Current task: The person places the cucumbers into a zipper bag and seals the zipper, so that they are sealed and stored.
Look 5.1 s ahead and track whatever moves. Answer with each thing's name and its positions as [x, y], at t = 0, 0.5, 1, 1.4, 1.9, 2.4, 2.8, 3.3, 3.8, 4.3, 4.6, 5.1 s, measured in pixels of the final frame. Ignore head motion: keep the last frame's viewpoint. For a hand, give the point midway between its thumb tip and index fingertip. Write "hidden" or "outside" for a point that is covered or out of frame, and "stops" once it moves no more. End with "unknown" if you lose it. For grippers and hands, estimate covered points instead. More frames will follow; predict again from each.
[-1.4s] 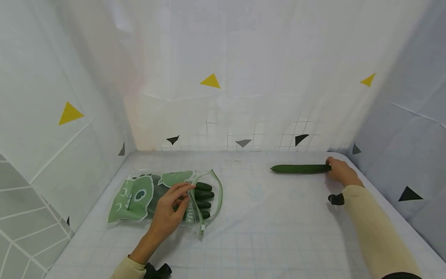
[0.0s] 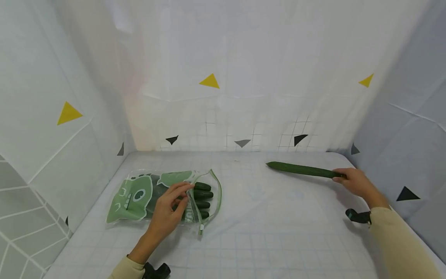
long green cucumber: [306, 170] [301, 162] [287, 162] [277, 164] [265, 168] [254, 177] [251, 179] [244, 182] [237, 182] [225, 182] [218, 182] [211, 183]
right hand: [337, 176] [331, 172] [317, 171] [308, 172] [298, 174] [289, 180] [284, 182] [278, 184] [269, 185] [256, 186] [249, 187] [242, 187]

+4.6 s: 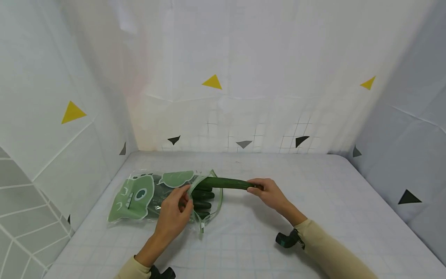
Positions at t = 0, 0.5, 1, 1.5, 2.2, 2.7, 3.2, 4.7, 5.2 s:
long green cucumber: [219, 183] [212, 184] [208, 188] [209, 188] [208, 187] [206, 187] [202, 187] [196, 186] [196, 187]
right hand: [250, 187] [243, 188] [240, 193] [241, 195] [241, 195] [239, 194] [235, 192] [227, 189] [228, 189]

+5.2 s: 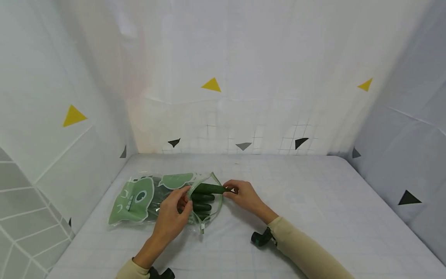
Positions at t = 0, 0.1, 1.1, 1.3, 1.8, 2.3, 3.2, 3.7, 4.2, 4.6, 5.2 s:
long green cucumber: [196, 188] [194, 188] [191, 188] [190, 188] [188, 188] [186, 187] [184, 187] [182, 186] [181, 186] [179, 185] [177, 185]
right hand: [227, 191] [232, 192] [235, 193] [233, 192] [230, 190] [229, 191] [227, 190] [224, 188] [223, 187] [220, 185] [216, 187]

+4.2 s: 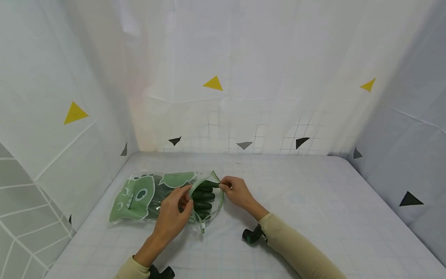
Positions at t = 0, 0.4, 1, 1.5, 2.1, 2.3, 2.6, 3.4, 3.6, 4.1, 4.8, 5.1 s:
left hand: [198, 194] [198, 194] [199, 195] [200, 195] [205, 201] [207, 206] [214, 222] [210, 242] stops
right hand: [223, 186] [221, 184] [217, 186] [216, 178] [212, 188] [216, 189] [219, 193] [222, 205] [220, 218] [215, 236] [212, 238] [213, 234]

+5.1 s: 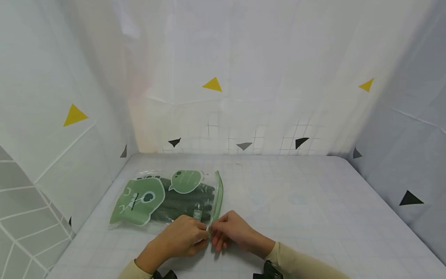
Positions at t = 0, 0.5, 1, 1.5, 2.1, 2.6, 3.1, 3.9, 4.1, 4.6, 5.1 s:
right hand: [214, 234] [215, 229] [216, 224] [217, 219] [218, 213] [219, 208] [219, 207] [220, 201] [220, 200] [221, 197] [222, 194]

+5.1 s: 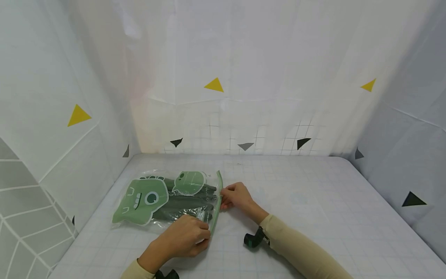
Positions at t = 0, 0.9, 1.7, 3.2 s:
right hand: [224, 195] [225, 190] [225, 186] unknown

